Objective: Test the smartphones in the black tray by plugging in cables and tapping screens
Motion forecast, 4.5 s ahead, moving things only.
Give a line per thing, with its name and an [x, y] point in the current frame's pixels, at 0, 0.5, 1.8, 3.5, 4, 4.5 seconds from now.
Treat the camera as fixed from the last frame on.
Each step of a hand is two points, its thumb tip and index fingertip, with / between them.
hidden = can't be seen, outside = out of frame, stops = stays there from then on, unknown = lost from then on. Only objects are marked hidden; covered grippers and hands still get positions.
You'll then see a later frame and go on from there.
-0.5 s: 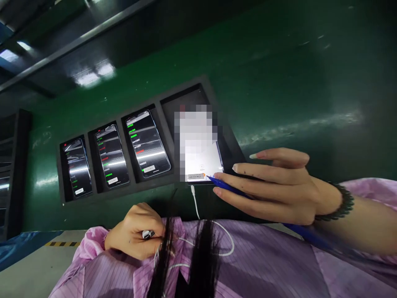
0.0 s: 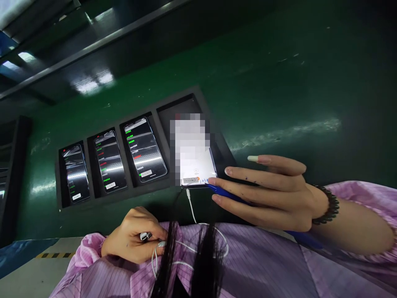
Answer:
blue pen: [264, 213] [271, 202] [277, 125] [273, 125] [255, 117] [240, 110]
white multi-head cable: hidden [208, 230] [190, 253] hidden [210, 213] [203, 223]
black foam phone tray: [11, 174] [11, 174] [11, 174] hidden [14, 181] [12, 189]
smartphone with purple wallpaper: outside outside outside hidden outside [8, 235]
smartphone with purple wallpaper: outside outside outside hidden [2, 197] [6, 203]
smartphone with dark screen: outside outside outside hidden [5, 170] [1, 177]
right hand: [223, 197]/[213, 211] [220, 178]/[214, 181] [235, 114]/[228, 108] [238, 104]/[227, 112] unknown

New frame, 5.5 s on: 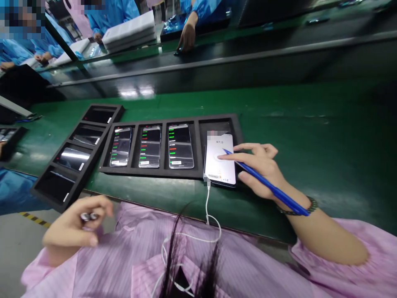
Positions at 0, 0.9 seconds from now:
blue pen: [267, 183] [289, 210]
white multi-head cable: [208, 238] [218, 229]
left hand: [103, 239]/[111, 215] [209, 189]/[201, 194]
right hand: [234, 171]/[219, 160] [238, 191]/[231, 182]

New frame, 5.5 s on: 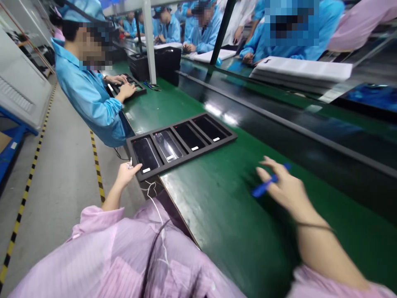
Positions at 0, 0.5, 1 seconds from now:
blue pen: hidden [263, 206] outside
white multi-head cable: [153, 199] [151, 216] [162, 227]
black foam phone tray: [181, 142] [224, 173] [289, 250]
smartphone with purple wallpaper: [145, 155] [169, 171] [200, 186]
smartphone with purple wallpaper: [167, 145] [200, 170] [234, 211]
smartphone with dark screen: [189, 137] [234, 170] [288, 246]
left hand: [143, 164]/[130, 170] [160, 181]/[146, 182] [194, 196]/[186, 186]

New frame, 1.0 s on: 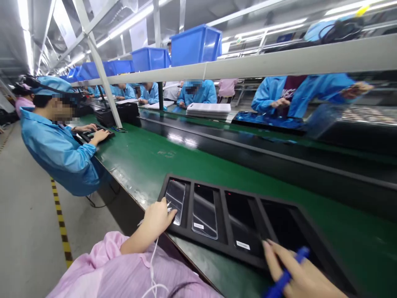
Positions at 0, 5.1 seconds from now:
black foam phone tray: [245, 225] [224, 218]
smartphone with purple wallpaper: [205, 212] [216, 224]

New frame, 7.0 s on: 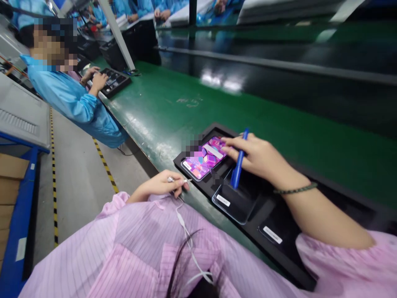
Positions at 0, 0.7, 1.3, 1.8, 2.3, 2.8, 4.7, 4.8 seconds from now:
blue pen: [240, 159] [261, 171] [273, 161] [285, 152] [236, 161] [235, 159] [304, 192] [307, 190]
white multi-head cable: [181, 219] [188, 207] [194, 214] [229, 223] [221, 214] [220, 214] [251, 228] [257, 228]
left hand: [190, 183]/[186, 191] [181, 159]/[174, 150] [133, 140]/[134, 143] [170, 167]/[168, 167] [181, 172]/[176, 176] [189, 171]/[178, 171] [189, 185]/[196, 177] [197, 187]/[198, 182]
right hand: [220, 152]/[217, 147] [225, 145]/[216, 158] unknown

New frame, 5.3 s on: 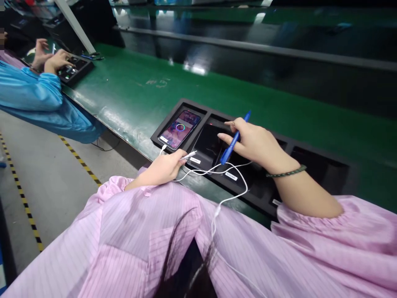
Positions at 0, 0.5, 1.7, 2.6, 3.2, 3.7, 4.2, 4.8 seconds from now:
blue pen: [235, 139] [229, 140] [268, 142] [254, 139] [344, 142] [287, 143] [270, 148] [267, 148]
white multi-head cable: [223, 178] [222, 179] [238, 181] [247, 176] [250, 178] [251, 198] [256, 196] [251, 195]
smartphone with purple wallpaper: [207, 147] [207, 150] [206, 134] stops
smartphone with dark screen: [239, 167] [239, 167] [248, 162] [242, 155] [286, 144] [242, 168] [240, 166] [239, 165]
left hand: [183, 162]/[186, 161] [201, 174]/[192, 177] [180, 164]/[179, 174] [219, 177]/[215, 182] [210, 175]/[218, 174] [222, 178]/[218, 183] [227, 193]/[224, 201] [227, 190]/[228, 199]
right hand: [218, 137]/[226, 134] [219, 132]/[224, 131] [249, 141]/[258, 137] [246, 135]/[253, 131] [302, 126]/[340, 127] [261, 143]/[282, 139] [244, 149]/[261, 143] [245, 151]/[260, 142]

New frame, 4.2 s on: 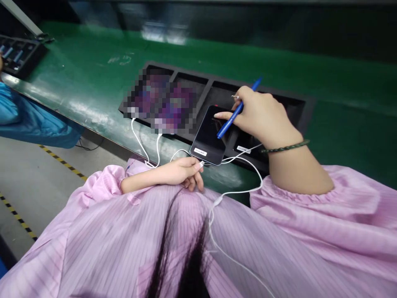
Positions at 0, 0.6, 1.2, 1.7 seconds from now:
blue pen: [239, 109] [236, 110] [259, 99] [257, 131]
white multi-head cable: [230, 161] [225, 161] [224, 155] [216, 155]
left hand: [203, 164]/[200, 172] [203, 161]/[202, 169] [191, 162]/[191, 156] [171, 110]/[171, 102]
right hand: [216, 117]/[231, 106] [216, 118]/[230, 106] [231, 105]/[248, 100] [237, 124]/[239, 122]

